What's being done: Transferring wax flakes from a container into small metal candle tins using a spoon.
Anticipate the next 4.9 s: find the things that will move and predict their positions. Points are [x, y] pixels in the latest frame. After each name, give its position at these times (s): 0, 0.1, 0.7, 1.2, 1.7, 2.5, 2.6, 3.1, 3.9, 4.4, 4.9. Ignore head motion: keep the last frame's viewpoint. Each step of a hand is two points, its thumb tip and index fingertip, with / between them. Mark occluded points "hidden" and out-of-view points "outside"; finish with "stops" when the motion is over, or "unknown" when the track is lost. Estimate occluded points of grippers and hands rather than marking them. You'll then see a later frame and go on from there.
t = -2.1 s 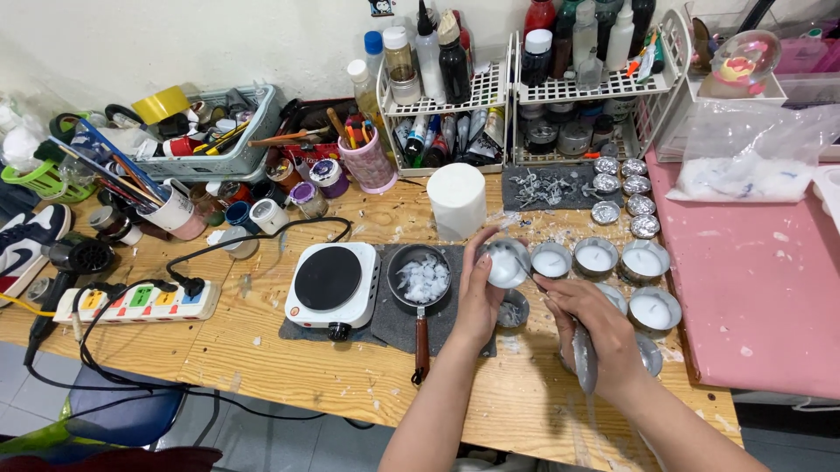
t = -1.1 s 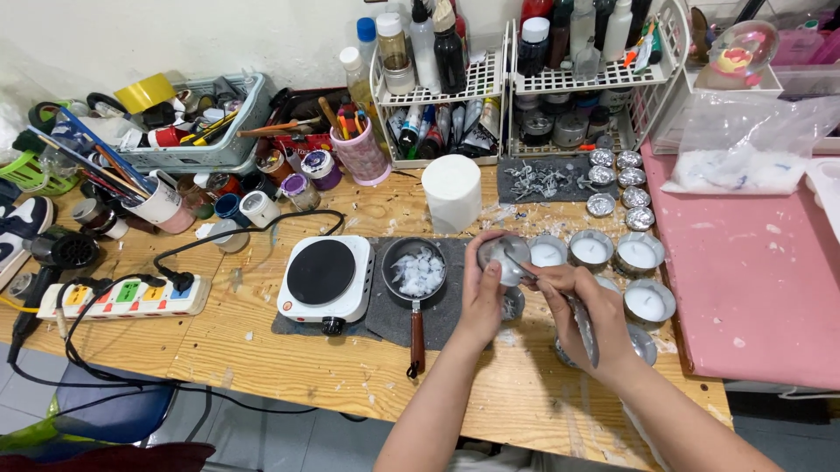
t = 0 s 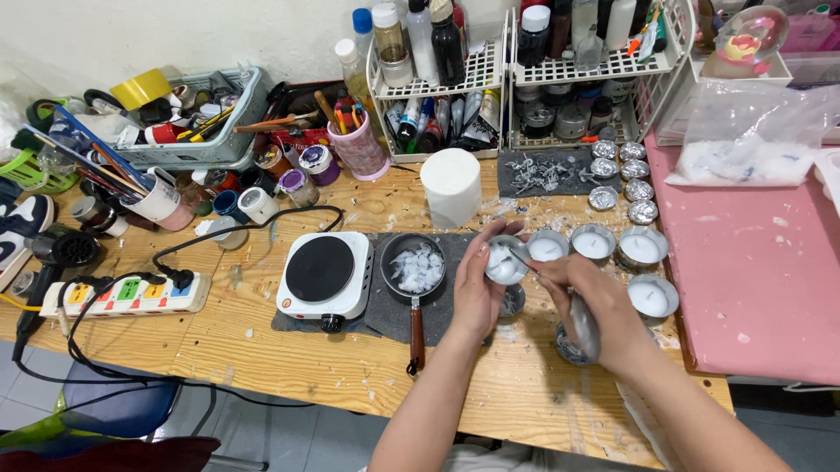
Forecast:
metal spoon: [562, 291] [574, 280] [572, 274] [567, 279] [585, 287] [571, 314] [572, 306] [572, 304] [567, 300] [580, 279] [589, 273]
right hand: [550, 286]/[545, 272] [556, 279]/[549, 268] [552, 269]/[550, 273] [542, 271]/[543, 277] [567, 283]/[570, 279] [554, 305]/[549, 298] [548, 294]/[552, 287] [547, 292]/[545, 283] [551, 292]/[550, 280] [562, 273]/[563, 280] [578, 267]/[578, 272]

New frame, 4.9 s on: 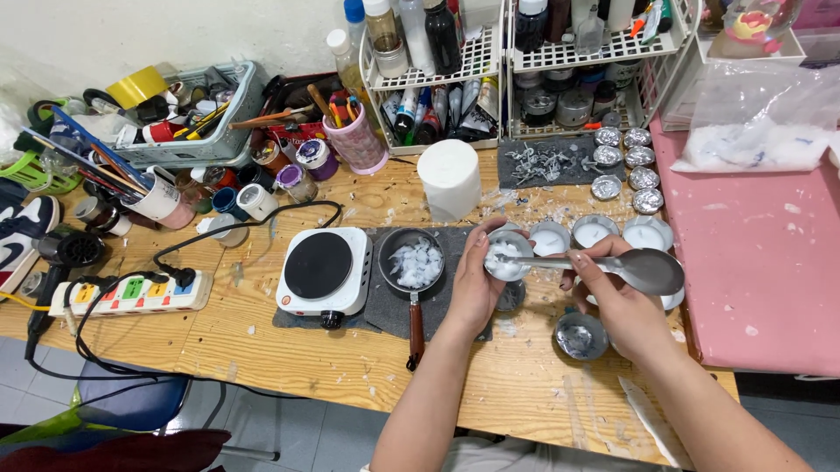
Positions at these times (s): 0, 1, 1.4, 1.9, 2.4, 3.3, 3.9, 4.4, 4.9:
small metal candle tin: [508, 254] [510, 254] [508, 253] [508, 256] [509, 255] [523, 264] [508, 256] [516, 260] [521, 260]
metal spoon: [591, 265] [577, 295] [580, 304] [579, 311] [575, 310] [603, 259] [592, 269] [584, 275] [600, 258]
left hand: [481, 234]/[504, 220] [480, 235]/[503, 220] [477, 233]/[500, 218] [480, 235]/[501, 219] [480, 235]/[501, 219] [505, 249]/[514, 225] [476, 237]/[502, 222] [487, 239]/[511, 226] [494, 242]/[513, 231]
right hand: [579, 259]/[580, 264] [552, 285]/[555, 280] [556, 293]/[561, 289] [552, 304]/[545, 292] [551, 306]/[543, 291] [588, 254]/[583, 251] [582, 265]/[574, 261] [581, 263]/[567, 270] [601, 244]/[591, 253]

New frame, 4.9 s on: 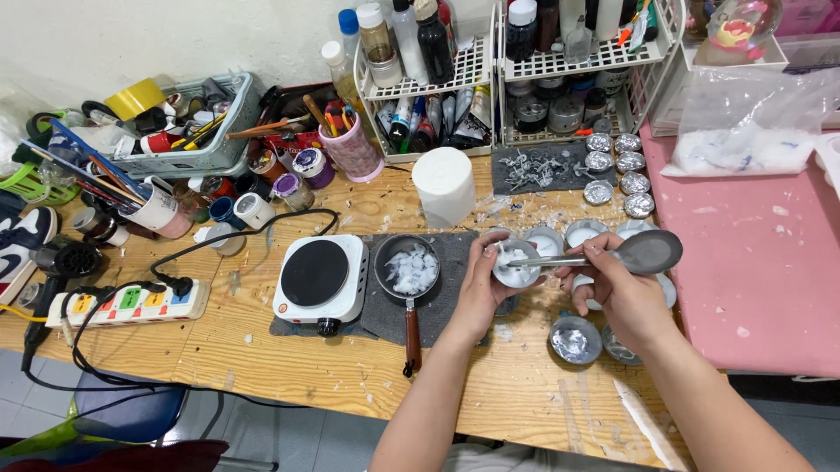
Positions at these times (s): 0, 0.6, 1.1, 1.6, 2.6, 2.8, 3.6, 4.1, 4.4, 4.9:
metal spoon: [593, 260] [605, 258] [572, 257] [537, 250] [511, 247] [511, 246] [515, 255] [517, 259] [515, 259] [532, 259]
small candle wick: hidden hidden hidden hidden [506, 255] [506, 259] [576, 167] [564, 153] [566, 156] hidden
left hand: [489, 246]/[507, 235] [488, 243]/[512, 238] [495, 242]/[539, 248] [477, 240]/[521, 225] [491, 258]/[519, 227] [490, 256]/[518, 227] [476, 240]/[516, 223] [477, 239]/[521, 227] [475, 241]/[519, 229] [476, 234]/[535, 226]
right hand: [594, 246]/[584, 255] [603, 245]/[593, 252] [563, 261]/[559, 244] [582, 284]/[568, 245] [519, 267]/[520, 252] [523, 268]/[520, 251] [582, 177]/[587, 158] [570, 154]/[574, 150] [574, 156]/[573, 149] [551, 262]/[541, 257]

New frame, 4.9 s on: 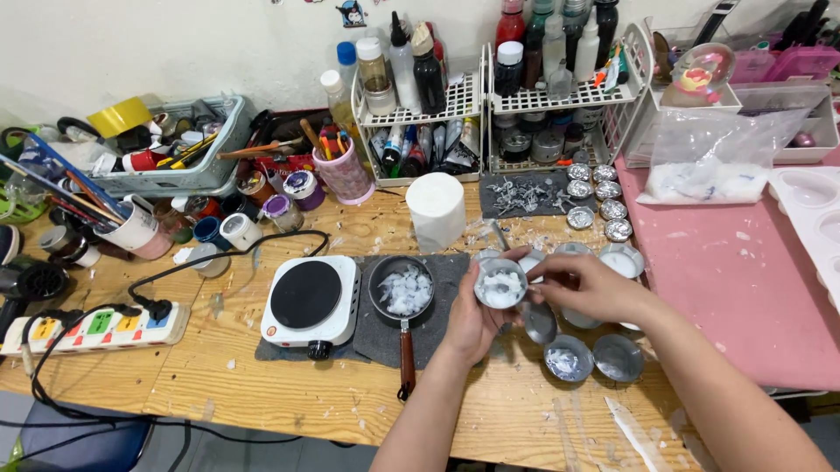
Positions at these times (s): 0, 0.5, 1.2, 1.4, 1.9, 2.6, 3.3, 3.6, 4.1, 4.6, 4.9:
small metal candle tin: [500, 283] [495, 273] [484, 271] [479, 270] [471, 281] [477, 304] [482, 271] [478, 279] [475, 282] [480, 289] [481, 292]
metal spoon: [524, 282] [571, 268] [539, 280] [519, 291] [513, 298] [527, 311] [526, 298] [529, 292] stops
left hand: [471, 258]/[526, 251] [474, 264]/[486, 240] [450, 263]/[476, 244] [438, 266]/[468, 245] [436, 272]/[458, 261] [458, 277]/[480, 281] [442, 265]/[470, 247] [440, 263]/[471, 257] [446, 261]/[475, 261] [453, 263]/[486, 267] [454, 264]/[487, 273]
right hand: [540, 286]/[530, 281] [576, 274]/[577, 266] [542, 294]/[540, 274] [520, 309]/[518, 282] [518, 315]/[510, 289] [538, 329]/[518, 305] [524, 316]/[513, 286] [529, 308]/[514, 282] [533, 309]/[515, 284] [544, 313]/[520, 287] [542, 320]/[516, 294]

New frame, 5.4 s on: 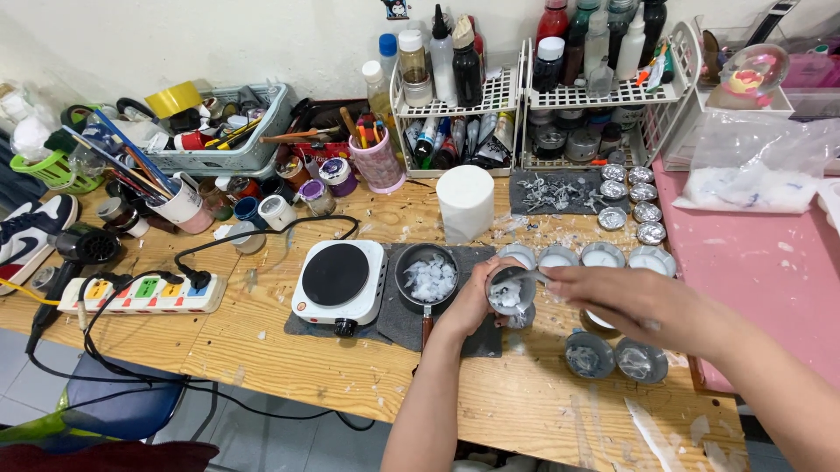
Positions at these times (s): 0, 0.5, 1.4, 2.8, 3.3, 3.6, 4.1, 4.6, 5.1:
small metal candle tin: [511, 288] [517, 283] [513, 307] [510, 273] stops
metal spoon: [572, 290] [556, 297] [561, 299] [568, 274] [569, 268] [579, 265] [575, 267] stops
left hand: [490, 257]/[525, 275] [490, 254]/[523, 265] [508, 272]/[521, 304] [479, 247]/[512, 251] [486, 251]/[509, 250] [498, 259]/[512, 248] [483, 250]/[512, 248] [490, 246]/[518, 276] [494, 251]/[516, 286]
right hand: [585, 307]/[559, 286] [581, 339]/[549, 296] [572, 323]/[541, 307] [566, 275]/[551, 270] [574, 252]/[554, 263] [587, 252]/[564, 264] [586, 258]/[568, 267] [585, 255]/[563, 265] [576, 270]/[559, 268]

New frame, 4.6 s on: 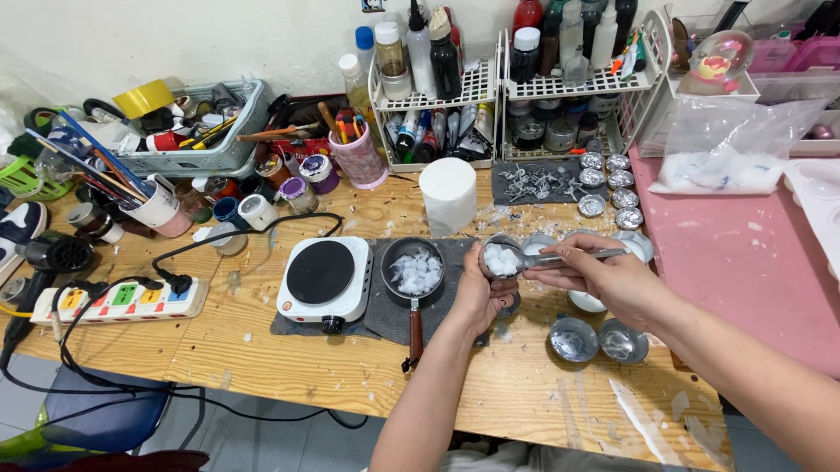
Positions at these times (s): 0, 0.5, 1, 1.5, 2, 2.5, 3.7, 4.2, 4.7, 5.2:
small metal candle tin: [501, 258] [501, 264] [505, 286] [510, 282] [510, 271] [495, 265] [506, 266] [498, 261] [492, 264] [500, 276]
metal spoon: [558, 258] [557, 264] [546, 289] [569, 282] [567, 265] [527, 237] [556, 272] [531, 285] [535, 276] [543, 286]
left hand: [475, 241]/[503, 270] [479, 245]/[501, 279] [495, 253]/[505, 291] [490, 251]/[518, 278] [485, 248]/[511, 277] [470, 247]/[508, 266] [474, 252]/[511, 246] [464, 253]/[502, 244] [461, 246]/[499, 258] [473, 250]/[509, 256]
right hand: [568, 246]/[547, 257] [560, 261]/[543, 260] [552, 311]/[530, 293] [570, 289]/[545, 275] [572, 252]/[556, 267] [535, 219]/[520, 230] [584, 300]/[563, 269] [555, 317]/[526, 278] [558, 300]/[521, 267] [569, 310]/[525, 278]

